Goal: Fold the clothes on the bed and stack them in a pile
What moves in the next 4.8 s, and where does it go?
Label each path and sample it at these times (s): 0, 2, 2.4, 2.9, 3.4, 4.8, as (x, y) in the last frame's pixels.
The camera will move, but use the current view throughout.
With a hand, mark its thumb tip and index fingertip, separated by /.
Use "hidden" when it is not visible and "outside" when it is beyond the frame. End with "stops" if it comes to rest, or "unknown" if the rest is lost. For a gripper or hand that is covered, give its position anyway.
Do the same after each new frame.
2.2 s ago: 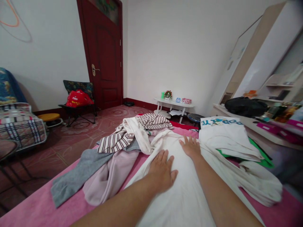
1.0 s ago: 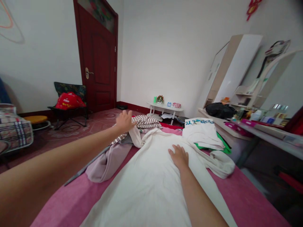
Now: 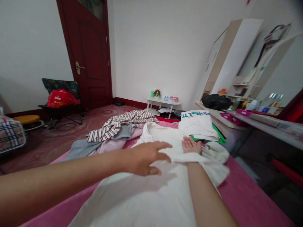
white long-sleeved shirt: (163, 180) (170, 176) (169, 170) (170, 163) (171, 174) (171, 171)
left hand: (159, 170)/(170, 160) (163, 153)/(166, 153) (160, 150)/(162, 147) (160, 152)/(164, 143) (162, 152)/(163, 146) (166, 157)/(167, 149)
right hand: (199, 138)/(188, 135) (195, 136)/(196, 135) (179, 130)/(176, 127) (170, 128)/(169, 128) (167, 139)/(166, 135) (171, 201)/(160, 197)

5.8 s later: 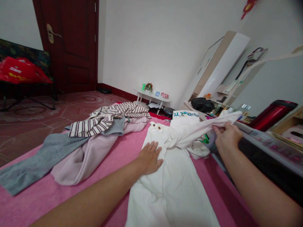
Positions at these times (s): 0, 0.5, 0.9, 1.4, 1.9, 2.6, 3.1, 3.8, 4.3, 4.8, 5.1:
white long-sleeved shirt: (168, 170) (169, 172) (169, 171) (170, 172) (169, 166) (168, 177) (169, 177) (167, 176) (169, 176) (168, 164) (169, 164)
right hand: (225, 120)/(223, 119) (192, 171)/(193, 173) (190, 175)/(193, 170) (200, 153)/(198, 152) (178, 202)/(154, 184) (167, 226)/(158, 214) (201, 163)/(205, 166) (201, 226)/(188, 192) (184, 209)/(169, 204) (168, 195)/(155, 190) (173, 198)/(163, 197)

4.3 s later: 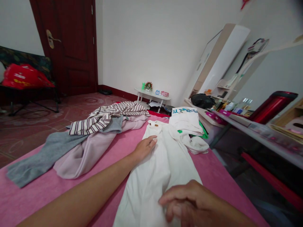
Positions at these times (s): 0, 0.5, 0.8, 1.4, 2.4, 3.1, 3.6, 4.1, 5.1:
white long-sleeved shirt: (165, 169) (165, 159) (166, 158) (165, 158) (169, 167) (167, 165) (170, 166) (168, 167) (162, 166)
left hand: (156, 140)/(157, 137) (160, 139)/(160, 133) (162, 132)/(163, 125) (158, 129)/(162, 127) (153, 193)/(158, 159) (141, 168)/(155, 160) (159, 189)/(161, 190) (160, 195)/(152, 190) (144, 182)/(149, 186)
right hand: (175, 196)/(162, 193) (164, 187)/(151, 182) (168, 189)/(158, 187) (153, 189)/(149, 183) (163, 169)/(164, 154) unknown

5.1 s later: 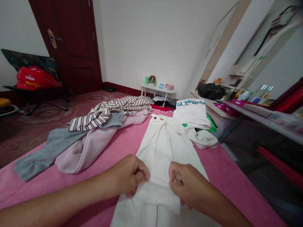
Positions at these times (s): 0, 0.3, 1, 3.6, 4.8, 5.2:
white long-sleeved shirt: (163, 163) (162, 161) (164, 162) (157, 159) (154, 160) (153, 160)
left hand: (143, 178)/(149, 183) (147, 175)/(156, 174) (169, 142)/(166, 134) (154, 111)/(156, 111) (124, 181)/(120, 180) (132, 158)/(135, 145)
right hand: (175, 184)/(172, 183) (168, 177)/(167, 182) (167, 160)/(167, 164) (157, 189)/(161, 196) (162, 130)/(163, 125) (162, 130)/(163, 124)

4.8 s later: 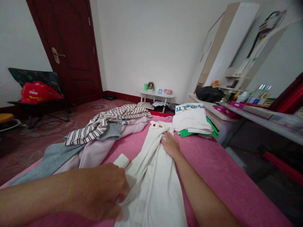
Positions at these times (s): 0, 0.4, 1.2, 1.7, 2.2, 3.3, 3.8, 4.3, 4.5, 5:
left hand: (121, 200)/(117, 199) (131, 171)/(134, 156) (126, 179)/(123, 175) (138, 185)/(143, 168) (127, 171)/(132, 169) unknown
right hand: (161, 138)/(163, 132) (161, 138)/(163, 131) (161, 138)/(162, 131) (161, 138)/(162, 131) (161, 138)/(162, 132) (161, 138)/(163, 132) (164, 138)/(164, 132) (170, 136)/(173, 125) (170, 136)/(167, 130) (171, 133)/(168, 132)

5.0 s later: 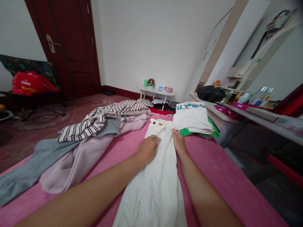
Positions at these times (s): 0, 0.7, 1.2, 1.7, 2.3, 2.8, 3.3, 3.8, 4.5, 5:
right hand: (172, 132)/(169, 131) (171, 136)/(167, 134) (170, 136)/(166, 135) (167, 137)/(163, 136) stops

